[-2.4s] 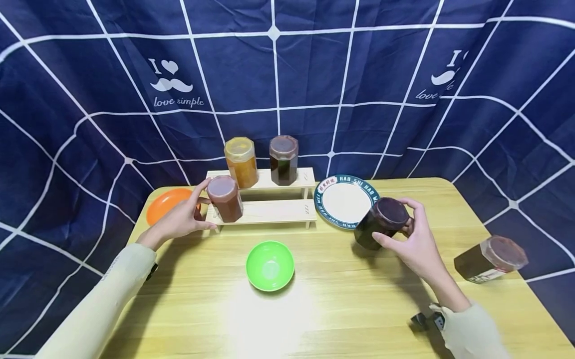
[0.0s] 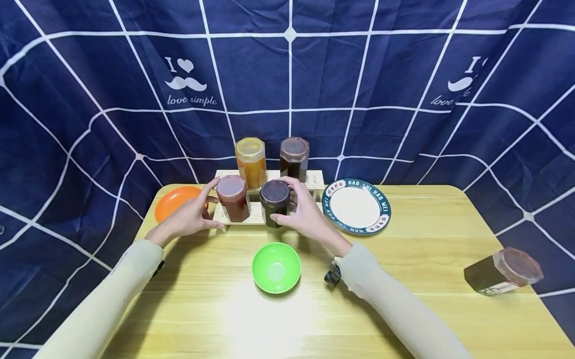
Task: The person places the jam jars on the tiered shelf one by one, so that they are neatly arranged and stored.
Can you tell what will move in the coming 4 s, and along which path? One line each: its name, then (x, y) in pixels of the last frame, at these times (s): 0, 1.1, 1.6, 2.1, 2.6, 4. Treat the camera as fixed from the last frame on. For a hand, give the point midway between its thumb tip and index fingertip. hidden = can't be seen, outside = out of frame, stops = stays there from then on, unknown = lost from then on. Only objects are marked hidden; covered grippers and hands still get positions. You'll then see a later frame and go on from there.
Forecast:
right hand: (282, 198) (286, 195) (286, 194) (287, 195) (297, 194) (425, 195)

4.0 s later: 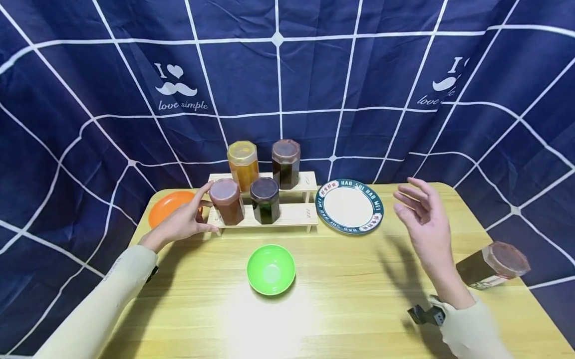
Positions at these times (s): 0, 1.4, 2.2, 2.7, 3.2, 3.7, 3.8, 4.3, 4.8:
brown jam jar with white label: (492, 265) (492, 265) (494, 265) (493, 265) (484, 264) (462, 255) (455, 254) (428, 243) (393, 237)
right hand: (413, 192) (535, 238) (513, 263) (515, 264) (504, 262) (481, 250) (476, 249) (446, 239) (408, 233)

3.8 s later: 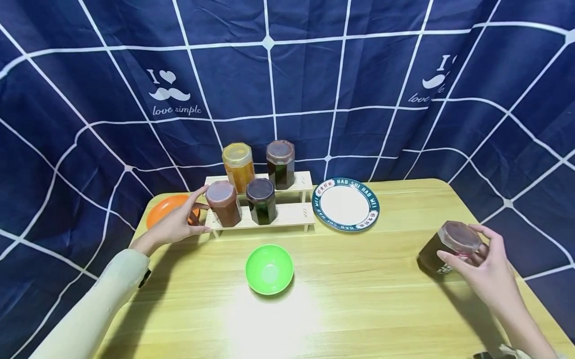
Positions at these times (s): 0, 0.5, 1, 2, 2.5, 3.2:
brown jam jar with white label: (448, 248) (422, 238) (388, 234) (322, 212) (308, 206) hidden
right hand: (469, 243) (440, 234) (402, 229) (333, 207) (318, 200) unknown

